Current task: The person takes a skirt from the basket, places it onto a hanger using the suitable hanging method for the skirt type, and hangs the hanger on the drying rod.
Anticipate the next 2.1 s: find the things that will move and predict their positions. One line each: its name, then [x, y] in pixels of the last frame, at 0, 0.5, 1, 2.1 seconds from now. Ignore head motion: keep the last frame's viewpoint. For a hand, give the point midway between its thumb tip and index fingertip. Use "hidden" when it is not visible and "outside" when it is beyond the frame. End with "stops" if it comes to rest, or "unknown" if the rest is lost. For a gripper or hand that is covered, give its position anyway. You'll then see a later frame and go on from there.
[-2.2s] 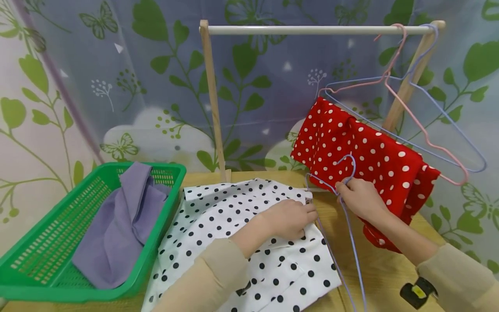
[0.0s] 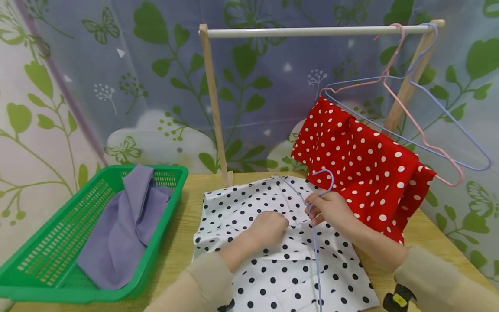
white skirt with black polka dots: [282, 250] [284, 252] [281, 250] [279, 210]
light blue wire hanger: [313, 225] [299, 226] [297, 215] [301, 134]
left hand: [280, 227] [286, 230] [271, 218] [244, 181]
right hand: [304, 197] [293, 199] [291, 189] [293, 105]

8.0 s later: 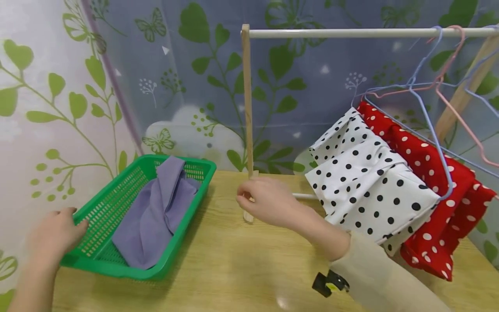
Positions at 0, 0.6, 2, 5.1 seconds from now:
right hand: [239, 195] [183, 189] [198, 151] unknown

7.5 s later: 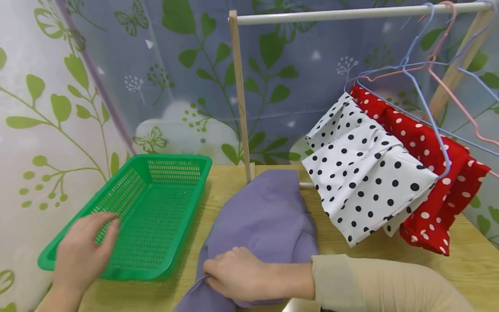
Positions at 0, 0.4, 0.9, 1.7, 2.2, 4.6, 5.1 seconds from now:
purple skirt: [261, 232] [261, 229] [256, 236] [238, 238] [231, 211] [278, 260] [278, 262]
left hand: [132, 218] [200, 270] [190, 265] [143, 232] [128, 176] [207, 289] [206, 278]
right hand: [212, 270] [219, 257] [240, 273] [308, 218] [319, 147] unknown

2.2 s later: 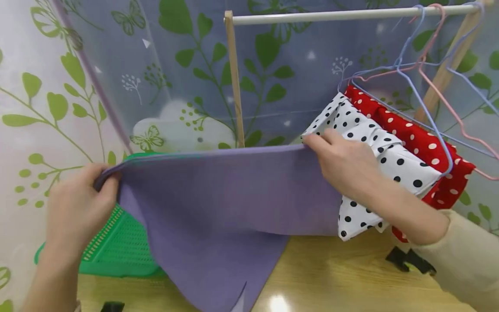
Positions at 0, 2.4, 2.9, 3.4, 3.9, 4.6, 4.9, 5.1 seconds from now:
purple skirt: [226, 208] [273, 257] [273, 259] [267, 258] [267, 258] [263, 253] stops
left hand: [124, 173] [202, 285] [201, 275] [216, 286] [233, 188] [239, 199] [237, 187] [239, 190]

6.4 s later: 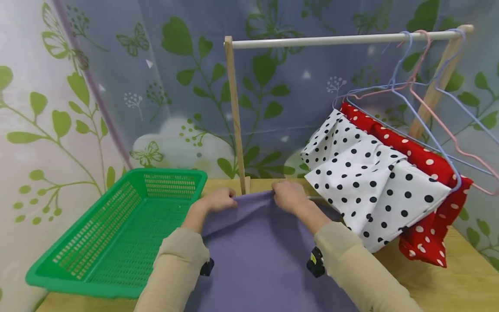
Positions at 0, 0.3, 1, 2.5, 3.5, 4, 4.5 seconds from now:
purple skirt: [259, 258] [258, 257] [263, 261] [268, 263] [280, 258] stops
left hand: [234, 202] [233, 197] [252, 208] [243, 201] [232, 204] [231, 205] unknown
right hand: [275, 192] [279, 195] [282, 195] [268, 200] [409, 134] [476, 91] unknown

